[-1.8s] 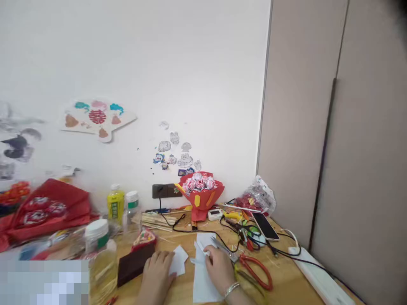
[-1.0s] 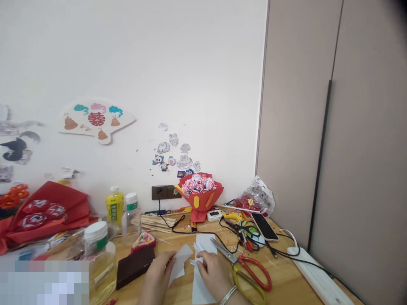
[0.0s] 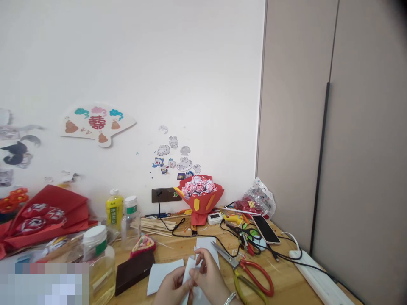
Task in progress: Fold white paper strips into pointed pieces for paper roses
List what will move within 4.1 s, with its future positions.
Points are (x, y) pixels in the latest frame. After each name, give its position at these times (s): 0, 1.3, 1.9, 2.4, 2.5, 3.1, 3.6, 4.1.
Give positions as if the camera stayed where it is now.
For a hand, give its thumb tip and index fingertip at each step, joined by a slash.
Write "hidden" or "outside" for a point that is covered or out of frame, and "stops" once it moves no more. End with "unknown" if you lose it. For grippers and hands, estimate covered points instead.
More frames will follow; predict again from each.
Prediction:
white paper strip: (189, 274) (190, 283) (189, 289) (191, 289) (191, 289) (191, 288) (193, 289) (195, 286)
left hand: (197, 278)/(197, 282) (199, 281)/(198, 293) (191, 268)/(189, 277) (193, 270)/(186, 284) (193, 273)/(187, 285) (195, 277)/(185, 288) (197, 282)/(188, 289) (199, 287)/(192, 291)
right hand: (192, 271)/(194, 255) (192, 269)/(198, 274) (189, 276)/(197, 280) (191, 272)/(199, 275) (192, 271)/(200, 274) (195, 269)/(201, 272) (196, 269)/(200, 272) (199, 264)/(203, 268)

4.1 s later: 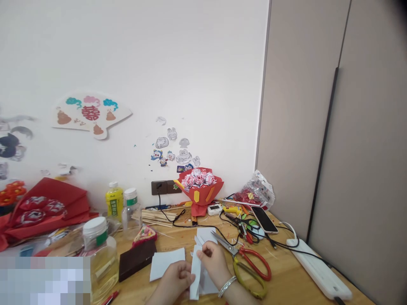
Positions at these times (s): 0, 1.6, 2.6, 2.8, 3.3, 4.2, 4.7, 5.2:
white paper strip: (196, 272) (195, 253) (190, 258) (190, 259) (190, 258) (188, 269) stops
left hand: (200, 274)/(193, 277) (191, 256)/(196, 260) (183, 248)/(183, 267) (184, 250)/(183, 267) (189, 256)/(183, 269) (187, 253)/(179, 269) (183, 251)/(183, 261) (187, 254)/(183, 269)
right hand: (200, 252)/(203, 256) (199, 245)/(204, 248) (189, 262)/(193, 264) (187, 265)/(189, 272) (186, 266)/(195, 273) (183, 274)/(194, 278) (182, 272)/(186, 280) (183, 271)/(188, 278)

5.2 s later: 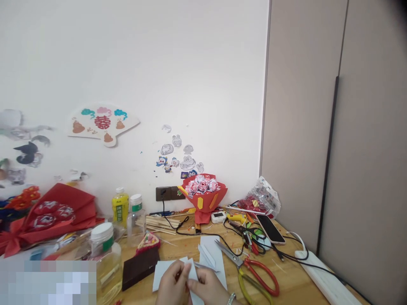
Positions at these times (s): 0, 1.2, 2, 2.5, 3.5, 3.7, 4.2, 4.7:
white paper strip: (193, 278) (192, 272) (187, 266) (185, 265) (191, 253) (191, 253) (189, 254) (189, 257)
left hand: (190, 263)/(186, 279) (190, 264)/(187, 279) (176, 256)/(177, 273) (174, 254)/(176, 270) (194, 265)/(196, 262) (195, 266)/(198, 263) (192, 263)/(194, 262) unknown
right hand: (187, 281)/(192, 289) (187, 284)/(187, 284) (189, 277)/(192, 280) (191, 272)/(198, 277) (189, 286)/(190, 280) (190, 285)/(192, 280) (193, 277)/(190, 273) (197, 273)/(196, 272)

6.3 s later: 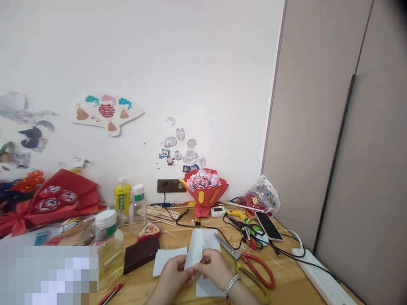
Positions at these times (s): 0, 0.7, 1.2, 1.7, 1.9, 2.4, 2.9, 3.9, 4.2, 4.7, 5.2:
white paper strip: (195, 250) (194, 250) (197, 246) (194, 248) (193, 246) (191, 245) (189, 248) (189, 248) (188, 244) (194, 256) (192, 249)
left hand: (200, 266)/(199, 271) (199, 265)/(196, 268) (189, 260)/(195, 248) (196, 267)/(193, 271) (195, 262)/(192, 262) (193, 259)/(190, 259) (193, 260)/(193, 251) (195, 257)/(192, 250) (191, 252)/(186, 242) (187, 257)/(189, 258) (193, 253)/(190, 253)
right hand: (193, 266)/(200, 266) (195, 256)/(201, 266) (197, 255)/(201, 259) (195, 259)/(198, 263) (194, 259)/(197, 263) (191, 261)/(197, 267) (189, 266)/(195, 272) (197, 253)/(197, 269) (195, 261)/(199, 264) (207, 242)/(207, 248) (195, 264)/(192, 264)

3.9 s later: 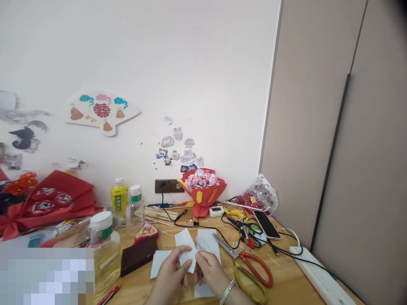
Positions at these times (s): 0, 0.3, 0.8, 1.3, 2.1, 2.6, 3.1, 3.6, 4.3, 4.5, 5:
white paper strip: (186, 249) (186, 245) (192, 257) (190, 250) (191, 249) stops
left hand: (193, 257)/(190, 251) (188, 252)/(184, 243) (184, 258)/(186, 259) (191, 254)/(188, 254) (193, 258)/(191, 257) (197, 263)/(194, 257) (199, 264)/(195, 260) (199, 266)/(195, 262) (193, 266)/(193, 241) (187, 270)/(195, 264) (196, 261)/(191, 262)
right hand: (195, 254)/(195, 270) (193, 262)/(197, 265) (205, 242)/(205, 248) (193, 265)/(190, 264) (195, 262)/(193, 261) (197, 262)/(195, 253) (197, 263)/(196, 253) (198, 262)/(196, 254) (200, 256)/(197, 248) (200, 255)/(197, 249) (199, 257)/(195, 252)

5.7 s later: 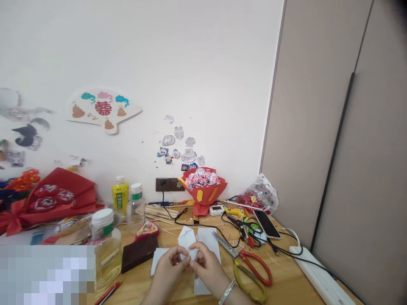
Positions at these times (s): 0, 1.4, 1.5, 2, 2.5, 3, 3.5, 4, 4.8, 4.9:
white paper strip: (188, 243) (188, 247) (188, 248) (189, 247) (189, 252) (191, 253) (190, 258) (192, 261) (195, 266) (196, 266)
left hand: (191, 257)/(188, 258) (194, 256)/(190, 251) (194, 255)/(190, 249) (194, 256)/(191, 247) (183, 245)/(183, 244) (184, 248)/(185, 245) (186, 245)/(184, 254) (190, 254)/(186, 260) (196, 256)/(190, 265) (195, 255)/(190, 264)
right hand: (192, 264)/(190, 250) (195, 253)/(194, 248) (195, 253)/(194, 244) (193, 258)/(195, 247) (197, 248)/(198, 252) (201, 249)/(197, 245) (199, 250)/(194, 251) (197, 253)/(197, 259) (195, 260)/(195, 263) (196, 259)/(195, 263)

